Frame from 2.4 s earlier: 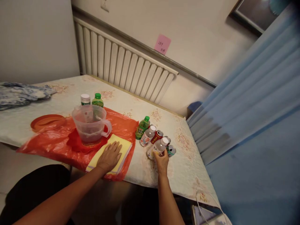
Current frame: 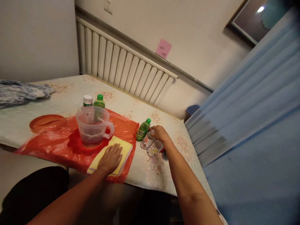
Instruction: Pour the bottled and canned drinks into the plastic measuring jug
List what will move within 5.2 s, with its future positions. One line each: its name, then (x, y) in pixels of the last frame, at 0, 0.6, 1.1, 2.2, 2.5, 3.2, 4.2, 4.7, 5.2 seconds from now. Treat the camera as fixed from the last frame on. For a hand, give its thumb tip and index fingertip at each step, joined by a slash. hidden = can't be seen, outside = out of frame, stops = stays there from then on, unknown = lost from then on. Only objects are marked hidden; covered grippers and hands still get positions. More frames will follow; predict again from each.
right hand: (153, 134)/(151, 130) (153, 134)/(151, 130) (164, 136)/(168, 130) (151, 153)/(157, 150) (152, 152)/(158, 150) (151, 152)/(157, 149) stops

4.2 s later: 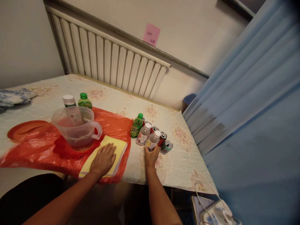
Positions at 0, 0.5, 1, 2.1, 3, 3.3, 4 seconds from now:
right hand: (147, 146)/(154, 143) (147, 146)/(154, 143) (148, 145)/(155, 142) (148, 151)/(148, 148) (139, 152)/(138, 144) stops

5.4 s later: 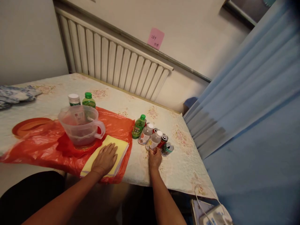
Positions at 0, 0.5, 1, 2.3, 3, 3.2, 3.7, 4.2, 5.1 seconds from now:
green plastic tea bottle: (89, 105) (89, 105) (89, 105) (89, 105) (89, 108) (98, 108) (120, 128) (118, 142) (114, 151)
green bottle cap: (88, 95) (88, 95) (88, 95) (88, 95) (92, 102) (105, 100) (131, 115) (118, 129) hidden
left hand: (116, 154)/(117, 147) (116, 154)/(117, 147) (116, 154)/(118, 148) (114, 156)/(115, 154) (113, 157)/(115, 154) (113, 155)/(115, 153) (114, 149)/(110, 135) (115, 154)/(116, 140) (101, 164)/(110, 146)
right hand: (151, 149)/(154, 148) (151, 149)/(154, 148) (150, 155)/(151, 153) (111, 116)/(110, 113) (92, 104)/(87, 102) (104, 102)/(101, 100) (131, 118)/(128, 116) (120, 132)/(117, 128) (114, 142)/(118, 142)

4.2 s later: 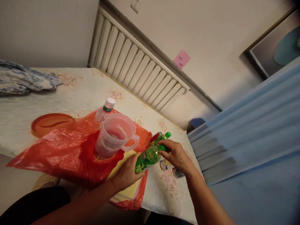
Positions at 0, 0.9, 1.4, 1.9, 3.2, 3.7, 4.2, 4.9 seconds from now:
green plastic tea bottle: (148, 159) (139, 167) (140, 167) (141, 169) (128, 147) (124, 141) stops
green bottle cap: (162, 148) hidden hidden hidden (132, 169) stops
clear plastic measuring jug: (114, 136) (114, 136) (114, 136) (114, 136) (156, 128) (162, 140) stops
left hand: (141, 170)/(142, 154) (130, 183)/(136, 160) (129, 184)/(137, 159) (129, 187)/(138, 163) (119, 163)/(125, 142) (116, 154)/(121, 137) unknown
right hand: (159, 151)/(156, 145) (144, 158)/(144, 157) (135, 163)/(134, 164) (141, 151)/(139, 147) (178, 121)/(180, 132) (185, 124)/(184, 129) (181, 124)/(178, 125) (176, 123)/(175, 124)

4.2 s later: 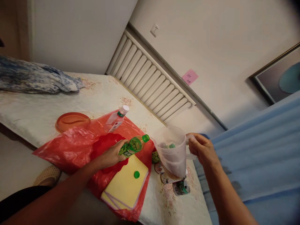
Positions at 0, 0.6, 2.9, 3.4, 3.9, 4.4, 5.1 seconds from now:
right hand: (189, 138)/(186, 137) (185, 135)/(183, 137) (182, 131)/(179, 134) stops

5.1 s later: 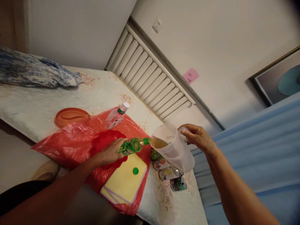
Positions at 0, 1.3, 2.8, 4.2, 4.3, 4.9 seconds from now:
green plastic tea bottle: (131, 147) (129, 141) (106, 120) (145, 199) (146, 200) (148, 202)
green bottle cap: (135, 171) (135, 171) (135, 171) (182, 193) (183, 194) (187, 205)
clear plastic measuring jug: (173, 148) (162, 147) (126, 137) (146, 153) stops
left hand: (124, 154)/(129, 141) (121, 150)/(126, 137) (107, 132)/(102, 119) (141, 217)/(142, 188) (142, 220)/(144, 189) (143, 223)/(145, 192)
right hand: (180, 130)/(177, 132) (181, 132)/(181, 133) (149, 146)/(147, 143) (178, 195)/(176, 185) (180, 197)/(178, 186) (185, 207)/(182, 198)

